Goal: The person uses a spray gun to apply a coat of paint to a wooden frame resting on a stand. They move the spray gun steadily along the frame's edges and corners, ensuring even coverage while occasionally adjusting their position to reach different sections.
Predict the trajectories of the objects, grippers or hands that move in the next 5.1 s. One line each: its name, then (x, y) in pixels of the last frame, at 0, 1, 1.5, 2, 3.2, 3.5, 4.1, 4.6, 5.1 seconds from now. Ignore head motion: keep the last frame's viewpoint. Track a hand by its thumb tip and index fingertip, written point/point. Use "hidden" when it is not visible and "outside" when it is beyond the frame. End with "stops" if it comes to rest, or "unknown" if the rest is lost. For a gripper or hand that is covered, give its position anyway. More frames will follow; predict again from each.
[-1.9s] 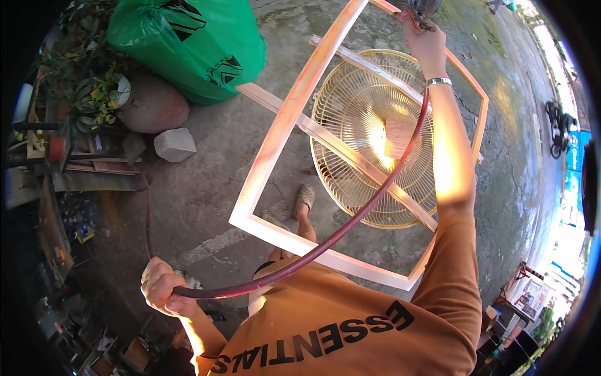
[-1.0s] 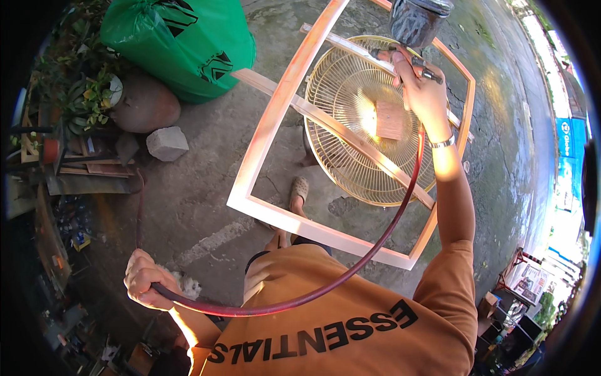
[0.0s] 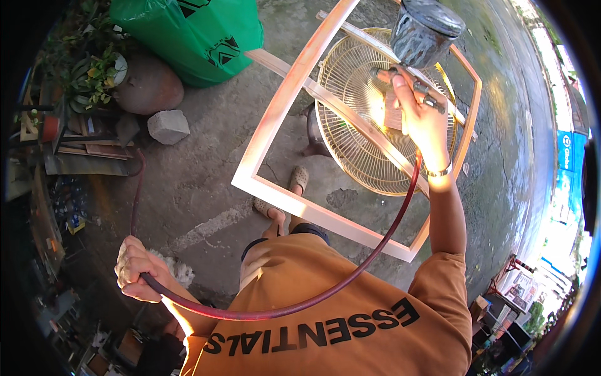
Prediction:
metal spray gun with paint cup: (419, 52) (419, 52) (381, 112) (448, 60) (350, 154) (411, 113) (344, 147) (379, 71) (399, 30)
red air hose: (310, 303) (302, 302) (278, 335) (269, 309) (256, 344) (242, 331) (251, 332) (278, 298) (315, 256)
left hand: (125, 289)/(151, 272) (121, 298)/(148, 277) (115, 299)/(144, 277) (119, 311)/(144, 285) unknown
right hand: (395, 80)/(390, 75) (396, 74)/(391, 69) (356, 168)/(351, 153) (414, 81)/(410, 72) (329, 212)/(322, 199) (372, 160)/(370, 146) (329, 206)/(323, 194) (360, 112)/(360, 104) (383, 47)/(374, 45)

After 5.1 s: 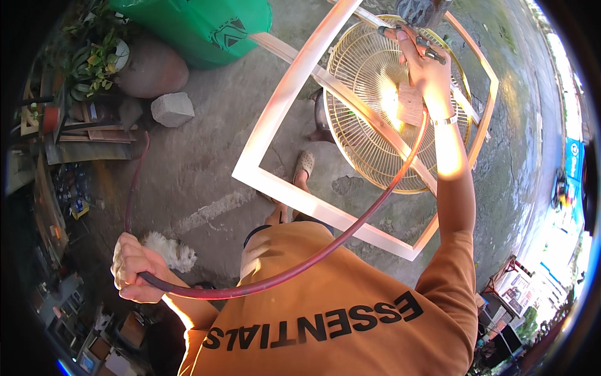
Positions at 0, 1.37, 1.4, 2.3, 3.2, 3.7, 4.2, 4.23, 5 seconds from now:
metal spray gun with paint cup: (418, 19) (426, 12) (429, 9) (422, 55) (438, 51) (403, 113) (345, 145) (349, 137) (338, 155)
red air hose: (315, 259) (317, 281) (317, 280) (281, 319) (287, 302) (272, 331) (241, 332) (238, 331) (221, 326)
left hand: (124, 300)/(150, 270) (115, 277)/(147, 256) (116, 277)/(147, 256) (107, 285)/(139, 265) (108, 289)/(140, 266) unknown
right hand: (399, 36)/(390, 32) (412, 30)/(407, 37) (414, 26)/(410, 31) (396, 99)/(390, 88) (414, 71)/(407, 63) (365, 170)/(364, 157) (326, 214)/(317, 198) (328, 204)/(318, 189) (324, 214)/(315, 202)

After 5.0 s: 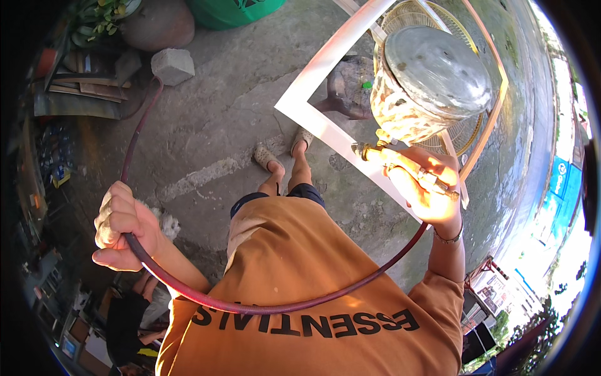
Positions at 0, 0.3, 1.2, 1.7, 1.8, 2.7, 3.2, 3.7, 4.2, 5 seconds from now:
metal spray gun with paint cup: (423, 102) (459, 45) outside outside (494, 5) (472, 163) (508, 227) (489, 268) (470, 272) (477, 262)
red air hose: (282, 308) (323, 281) (433, 131) (452, 134) (455, 173) (303, 313) (299, 272) (361, 255) (367, 239) (355, 241)
long wooden slat: (377, 36) (377, 36) (377, 36) (377, 36) (377, 36) (377, 36) (377, 36) (377, 36) (377, 36) (416, 118)
pale wooden slat: (435, 17) (435, 17) (435, 17) (435, 17) (435, 17) (435, 17) (435, 17) (435, 17) (435, 17) (496, 133)
left hand: (96, 263)/(135, 230) (96, 265)/(137, 229) (176, 206)/(193, 186) (167, 195)/(191, 185) (133, 202)/(173, 189) (146, 218)/(167, 211) (258, 170)/(255, 168) (365, 209)/(364, 196) (375, 191)/(386, 180) (275, 131)/(307, 134)
right hand: (398, 162)/(391, 147) (430, 87)/(426, 75) outside/(467, 1) outside (481, 10)/(472, 15) (420, 193)/(423, 179) (474, 237)/(469, 228) (466, 264)/(464, 254) (455, 266)/(452, 257) (459, 258)/(454, 249)

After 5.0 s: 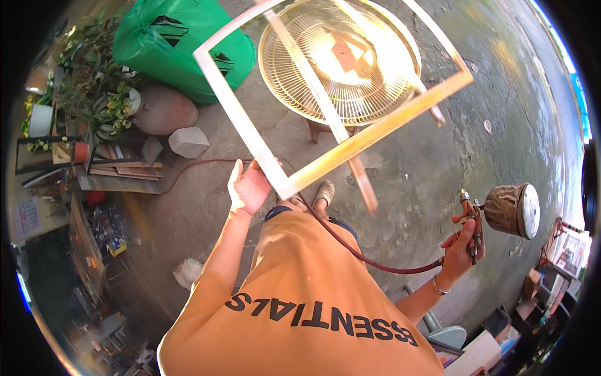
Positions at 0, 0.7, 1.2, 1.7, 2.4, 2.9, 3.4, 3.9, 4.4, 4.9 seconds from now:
metal spray gun with paint cup: (501, 212) (503, 206) (504, 205) (507, 205) (504, 204) (504, 216) (505, 206) hidden outside outside
red air hose: (333, 234) (343, 244) (335, 250) (341, 256) (345, 266) (368, 283) (361, 287) (290, 237) (233, 184) (182, 150)
rectangular wooden frame: (329, 70) (356, 61) (358, 61) (377, 56) (386, 65) (377, 60) (388, 62) (374, 60) stops
long wooden slat: (319, 94) (313, 95) (322, 90) (328, 68) (320, 66) (320, 66) (328, 40) (309, 46) stops
pale wooden slat: (385, 47) (407, 68) (429, 71) (429, 71) (429, 71) (429, 71) (438, 81) (413, 87) stops
round fan grille turntable: (340, 58) (361, 58) (380, 56) (380, 56) (380, 56) (380, 56) (398, 55) (389, 54) stops
left hand: (238, 160)/(267, 155) (211, 148)/(238, 140) (328, 187)/(331, 185) (276, 150)/(279, 151) (288, 158)/(296, 155) (308, 119)/(347, 110) (299, 106)/(337, 94) (329, 235)/(324, 229) (169, 163)/(168, 179) (134, 126)/(137, 140)
right hand: (471, 218)/(464, 209) (467, 218)/(462, 210) (465, 219)/(459, 211) (464, 224)/(460, 214) (454, 229)/(452, 218) (459, 237)/(452, 224) (449, 234)/(443, 214) outside outside (308, 0)/(311, 1)

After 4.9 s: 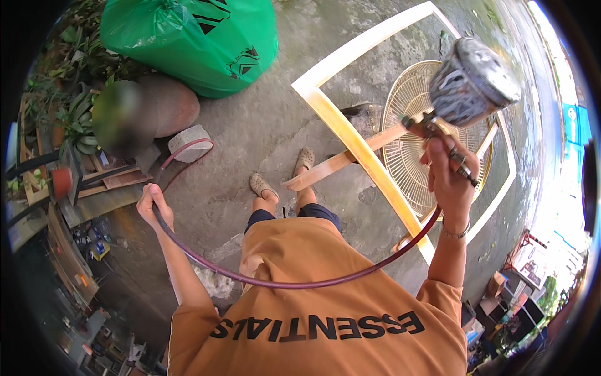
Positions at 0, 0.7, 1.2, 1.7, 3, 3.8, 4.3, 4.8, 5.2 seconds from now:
metal spray gun with paint cup: (465, 94) (473, 66) (418, 82) (447, 44) (480, 40) (487, 36) (484, 32) (478, 38) (501, 36)
red air hose: (291, 286) (281, 243) (284, 268) (327, 224) (407, 191) (392, 181) (393, 163) (399, 185) (399, 145)
left hand: (154, 185)/(157, 196) (141, 177)/(146, 193) (138, 169)/(146, 187) (145, 170)/(147, 189) (170, 159)/(164, 179) (170, 163)/(162, 182) (178, 164)/(166, 184) (180, 159)/(169, 177) (185, 160)/(171, 181)
right hand: (430, 140)/(426, 129) (436, 93)/(436, 88) (391, 133)/(391, 129) (428, 67)/(426, 62) (470, 50)/(460, 46) (473, 41)/(465, 39) (469, 33)/(463, 32) (466, 45)/(459, 45) (483, 30)/(477, 28)

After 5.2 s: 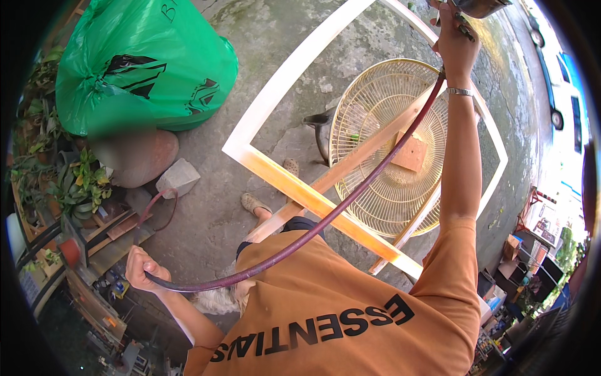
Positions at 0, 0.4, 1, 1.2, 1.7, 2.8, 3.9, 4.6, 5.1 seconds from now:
metal spray gun with paint cup: (471, 9) (450, 28) (428, 42) (436, 23) (443, 37) (343, 136) (350, 92) (416, 25) (463, 5)
red air hose: (315, 230) (308, 285) (288, 304) (294, 281) (290, 298) (245, 337) (259, 331) (297, 282) (314, 232)
left hand: (149, 261)/(150, 264) (139, 270)/(143, 269) (129, 273)/(137, 268) (134, 273)/(141, 268) (127, 274)/(135, 268) (122, 284)/(132, 275) (120, 294)/(132, 281) (137, 297)/(141, 283) (155, 280)/(154, 277)
right hand: (445, 7)/(437, 5) (426, 45)/(417, 45) (402, 72)/(399, 64) (412, 43)/(406, 41) (417, 61)/(409, 59) (316, 201)/(316, 191) (328, 149)/(330, 138) (395, 45)/(392, 39) (437, 6)/(431, 7)

